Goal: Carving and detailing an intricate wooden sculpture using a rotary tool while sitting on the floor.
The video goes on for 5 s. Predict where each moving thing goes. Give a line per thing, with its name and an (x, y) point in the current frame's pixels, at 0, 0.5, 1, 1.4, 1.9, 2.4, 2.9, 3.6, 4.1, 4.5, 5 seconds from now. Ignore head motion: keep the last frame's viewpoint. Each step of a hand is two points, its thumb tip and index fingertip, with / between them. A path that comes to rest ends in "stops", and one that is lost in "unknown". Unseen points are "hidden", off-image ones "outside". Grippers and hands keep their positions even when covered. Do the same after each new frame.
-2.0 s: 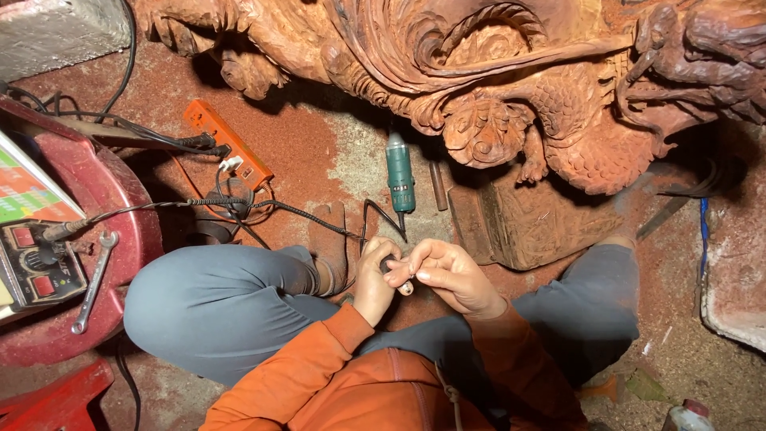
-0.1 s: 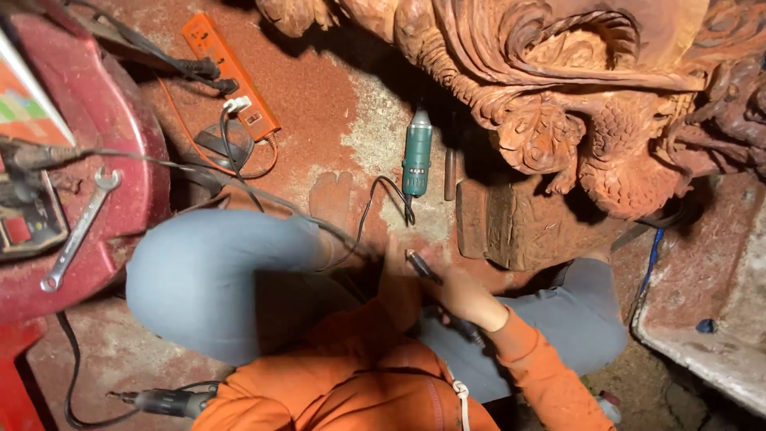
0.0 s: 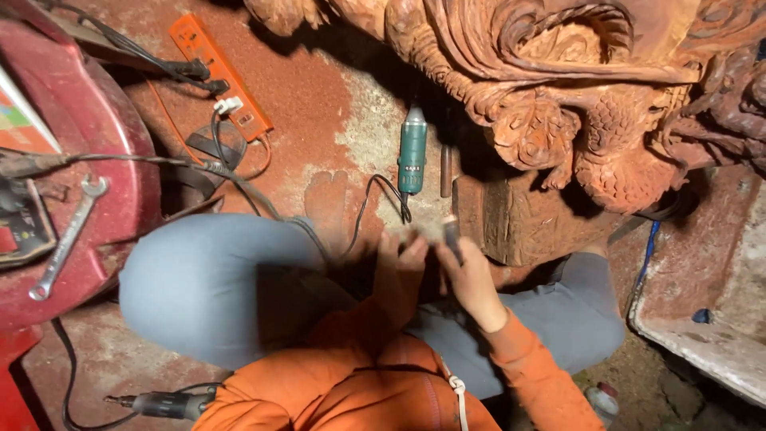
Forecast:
black pen-style rotary tool: (454, 249) (445, 269) (437, 269) (452, 283) (453, 286) (454, 287) (454, 288) (454, 287) (452, 286) (443, 288) (460, 284)
small metal carving bit: hidden hidden (484, 255) (482, 259) (479, 262) (477, 267) (475, 275) (472, 273) (480, 264) (486, 257) (494, 248)
left hand: (417, 251)/(421, 244) (450, 264)/(454, 234) (444, 273)/(451, 263) (459, 287)/(466, 288) (460, 290)/(470, 287) (464, 293)/(469, 291) (468, 289)/(467, 297) (465, 293)/(469, 287) (463, 290)/(468, 278) (441, 275)/(430, 265) (457, 309)/(443, 304)
right hand: (419, 257)/(425, 260) (423, 265)/(434, 262) (493, 261)/(478, 240) (485, 267)/(475, 249) (485, 270)/(488, 255) (487, 272)/(488, 259) (485, 269)/(484, 268) (484, 268)/(479, 264) (479, 269)/(472, 262) (455, 275)/(442, 275) (443, 296)/(447, 307)

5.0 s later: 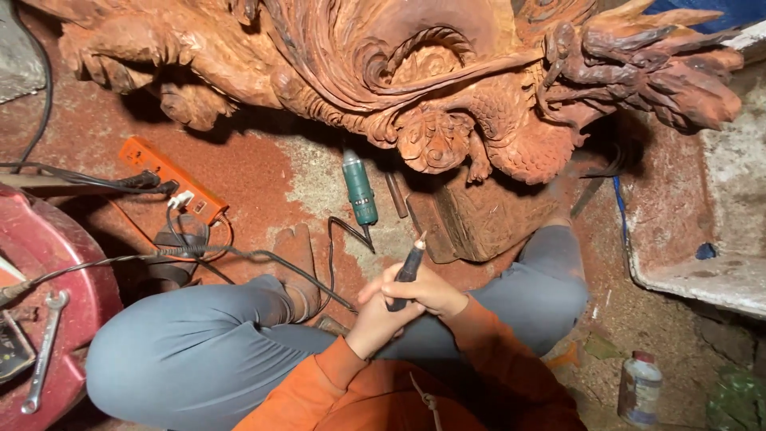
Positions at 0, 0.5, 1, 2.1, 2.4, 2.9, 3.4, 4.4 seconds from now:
black pen-style rotary tool: (406, 277) (393, 266) (388, 242) (398, 268) (399, 268) (400, 273) (425, 246) (412, 201)
small metal carving bit: (424, 235) (429, 193) (402, 171) (427, 209) (427, 211) (422, 217) (450, 198) (442, 188)
left hand: (421, 302)/(409, 303) (363, 331)/(358, 297) outside outside outside (45, 298)/(53, 263) (433, 244)/(417, 219) (404, 210)/(406, 208)
right hand: (379, 290)/(390, 299) (394, 271)/(403, 273) (390, 208)/(393, 228) (397, 240)/(398, 262) (397, 242)/(398, 263) (398, 243)/(391, 259) (437, 216)/(419, 226) (419, 195)/(411, 196)

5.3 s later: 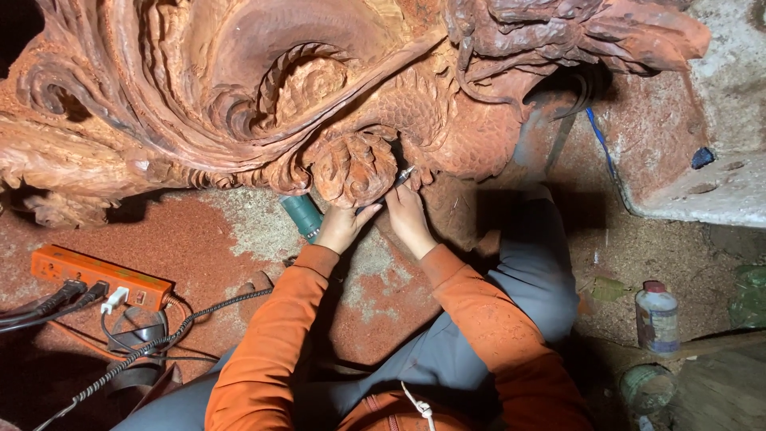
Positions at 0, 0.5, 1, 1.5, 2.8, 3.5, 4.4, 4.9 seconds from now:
left hand: (375, 206)/(376, 194) (380, 222)/(382, 196) (379, 220)/(380, 197) (384, 224)/(387, 193) (386, 207)/(385, 192) (396, 203)/(394, 183) (388, 206)/(405, 167) (403, 204)/(415, 171)
right hand: (390, 186)/(380, 190) (386, 192)/(381, 204) (386, 189)/(380, 203) (393, 188)/(379, 185) (387, 191)/(384, 171) (414, 180)/(384, 156) (410, 174)/(379, 152) (424, 174)/(403, 159)

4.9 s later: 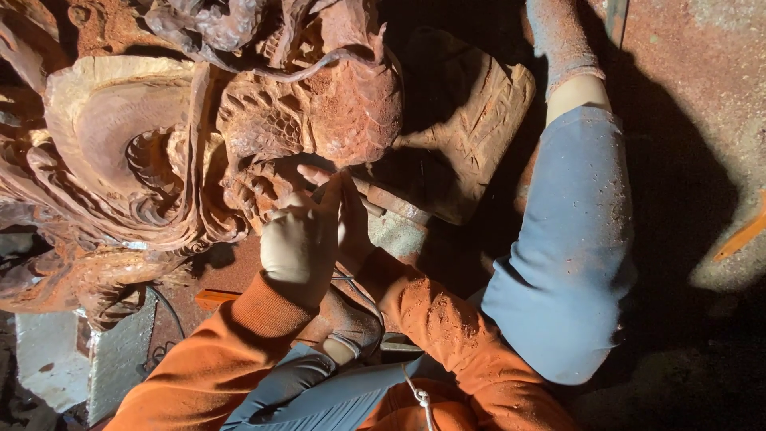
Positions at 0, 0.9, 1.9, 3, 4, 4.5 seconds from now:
black pen-style rotary tool: hidden hidden (329, 214) (333, 208) (350, 209) (399, 192)
left hand: (334, 214)/(328, 173) (326, 208)/(323, 172) (296, 241)/(309, 203) (308, 239)/(317, 198) (351, 240)/(336, 205) (424, 211)/(400, 185)
right hand: (345, 167)/(307, 170) (342, 168)/(316, 178) (327, 182)/(316, 185) (331, 175)/(304, 190) (339, 188)/(327, 200) (373, 180)/(389, 189)

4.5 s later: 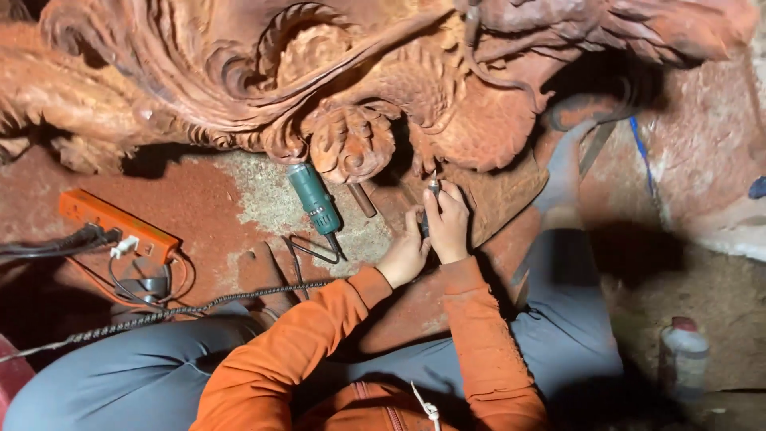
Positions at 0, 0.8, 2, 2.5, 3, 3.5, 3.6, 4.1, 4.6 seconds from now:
left hand: (430, 240)/(424, 209) (430, 236)/(424, 198) (427, 233)/(420, 198) (431, 232)/(425, 195) (434, 233)/(426, 196) (435, 235)/(427, 199) (436, 235)/(429, 198) (444, 235)/(433, 198) (446, 234)/(433, 197)

